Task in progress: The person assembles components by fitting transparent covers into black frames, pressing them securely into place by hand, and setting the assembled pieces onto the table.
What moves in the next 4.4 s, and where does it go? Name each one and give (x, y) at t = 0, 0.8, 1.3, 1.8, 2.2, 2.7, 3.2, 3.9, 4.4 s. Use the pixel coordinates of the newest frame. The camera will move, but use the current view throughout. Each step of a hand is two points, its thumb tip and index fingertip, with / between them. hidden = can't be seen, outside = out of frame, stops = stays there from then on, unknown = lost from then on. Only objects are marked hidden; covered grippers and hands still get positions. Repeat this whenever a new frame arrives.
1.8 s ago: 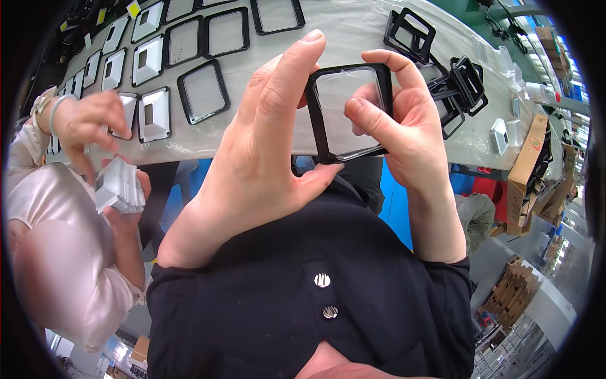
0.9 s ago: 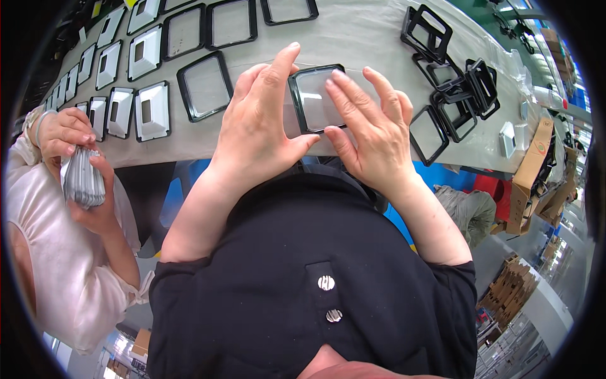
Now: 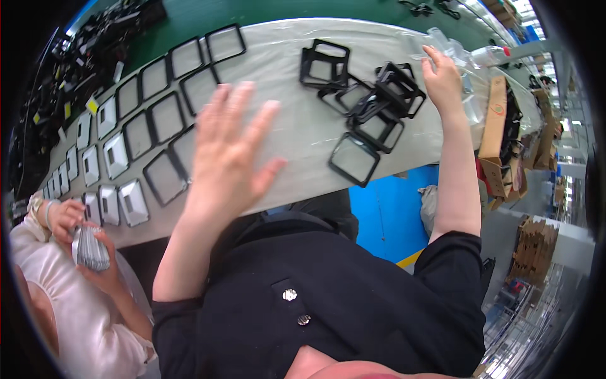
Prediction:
black frame: (354, 158) (319, 138) (295, 149) (272, 163) (274, 169) (277, 170) (268, 156) (244, 140) (232, 137)
transparent cover: hidden hidden (301, 154) (268, 165) (264, 173) (270, 172) (263, 158) (245, 142) hidden
black frame: (328, 63) (328, 63) (328, 63) (328, 63) (328, 63) hidden hidden (325, 55) (356, 78)
left hand: (272, 160)/(274, 105) (319, 167)/(306, 138) (297, 175)/(260, 110) (290, 195)/(224, 127) (290, 201)/(223, 136) (291, 203)/(233, 133) (281, 179)/(238, 118) (246, 164)/(239, 130) (252, 154)/(250, 118)
right hand: (420, 56)/(423, 43) (430, 50)/(432, 43) (316, 134)/(325, 119) (285, 142)/(288, 112) (280, 155)/(287, 115) (286, 160)/(292, 120) (282, 156)/(299, 110) (292, 102)/(290, 70) (346, 103)/(336, 80)

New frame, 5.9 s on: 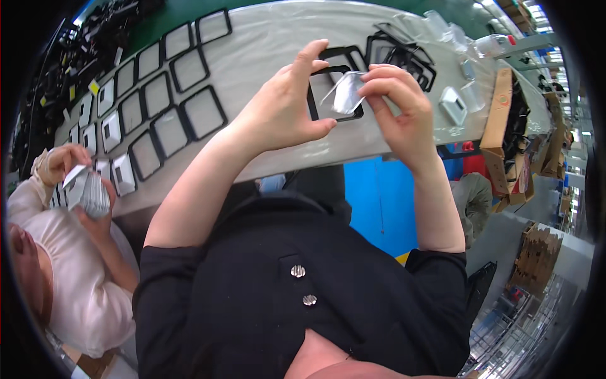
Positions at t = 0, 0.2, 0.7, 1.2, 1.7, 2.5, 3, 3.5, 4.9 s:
black frame: (335, 93) (301, 110) (280, 136) (278, 149) (268, 133) (279, 164) (278, 176) (278, 172) (224, 61)
transparent cover: (345, 92) (305, 109) (293, 142) (290, 155) (272, 135) (282, 160) (285, 176) (286, 173) hidden
left hand: (325, 119)/(324, 41) (298, 140)/(284, 56) (277, 179)/(248, 63) (281, 202)/(247, 79) (267, 161)/(253, 95) (275, 195)/(262, 130) (287, 212)/(242, 144) (284, 214)/(247, 126) (246, 76)/(240, 46)
right hand: (371, 94)/(365, 90) (338, 120)/(326, 111) (288, 140)/(282, 84) (286, 151)/(274, 87) (282, 172)/(279, 135) (281, 157)/(304, 113) (279, 172)/(297, 122) (281, 166)/(301, 114) (423, 53)/(422, 49)

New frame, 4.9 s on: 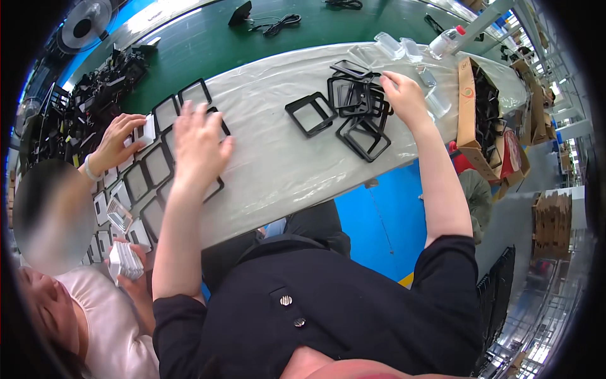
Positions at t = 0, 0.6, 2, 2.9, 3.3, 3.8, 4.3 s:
black frame: (312, 113) (293, 121) (272, 98) (255, 174) (259, 191) (264, 196) (269, 182)
transparent cover: hidden hidden hidden (266, 172) (267, 189) (270, 195) (271, 182)
black frame: (309, 117) (309, 117) (280, 144) (323, 128) stops
left hand: (230, 140)/(220, 114) (296, 148)/(282, 104) (248, 95)/(249, 90) (256, 197)/(240, 146) (266, 221)/(216, 155) (274, 228)/(217, 159) (268, 203)/(253, 161)
right hand: (379, 78)/(379, 73) (371, 55)/(376, 53) (311, 166)/(308, 164) (280, 171)/(282, 155) (262, 183)/(266, 149) (263, 188)/(268, 145) (273, 213)/(273, 185)

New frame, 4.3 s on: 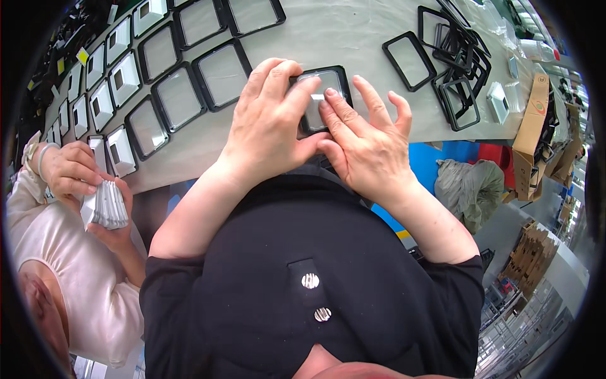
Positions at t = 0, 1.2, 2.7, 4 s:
black frame: (322, 99) outside stops
transparent cover: (322, 99) outside stops
black frame: (409, 61) (409, 61) (379, 119) (351, 89)
transparent cover: hidden hidden (380, 120) (352, 88)
left hand: (312, 127)/(314, 66) (400, 80)/(389, 33) (357, 173)/(363, 31) (332, 120)/(343, 55)
right hand: (318, 142)/(327, 104) (449, 5)/(458, 8) (391, 122)/(388, 57) (351, 138)/(362, 99)

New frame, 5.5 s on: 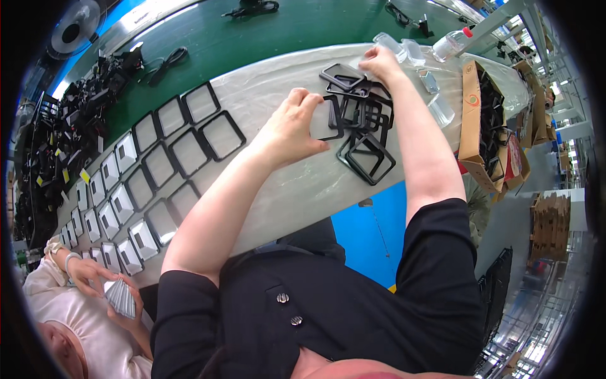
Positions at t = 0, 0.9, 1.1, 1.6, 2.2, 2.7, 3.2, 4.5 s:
black frame: (326, 117) (254, 207) (250, 208) (264, 236) (255, 239) (256, 238) (255, 200) (226, 188)
transparent cover: hidden (267, 195) (267, 192) (278, 223) (270, 229) (269, 230) (261, 195) (227, 185)
left hand: (323, 144)/(318, 101) (286, 215)/(247, 150) (278, 218)/(238, 153) (279, 253)/(238, 177) (283, 264)/(208, 179) (283, 264)/(207, 181) (276, 215)/(232, 158) (201, 176)/(170, 150)
right hand: (354, 61)/(364, 56) (280, 183)/(275, 156) (268, 201)/(269, 146) (280, 234)/(258, 184) (271, 229)/(257, 179) (267, 231)/(253, 177) (268, 208)/(268, 161) (228, 158)/(252, 119)

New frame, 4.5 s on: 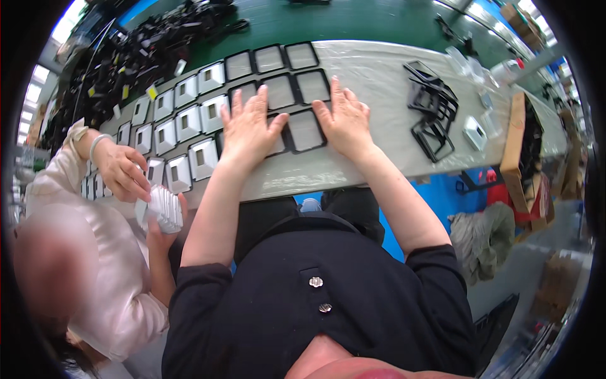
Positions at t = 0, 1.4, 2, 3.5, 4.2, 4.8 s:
black frame: (433, 140) (433, 140) (434, 138) (423, 140) (425, 145) (423, 149)
left hand: (285, 115)/(260, 85) (352, 165)/(364, 138) (428, 153)/(414, 115) (427, 174)/(399, 107) (428, 182)/(402, 116) (425, 186)/(403, 122)
right hand: (318, 104)/(342, 82) (361, 197)/(364, 197) (475, 105)/(468, 98) (420, 136)/(396, 102) (417, 148)/(396, 107) (417, 149)/(395, 112)

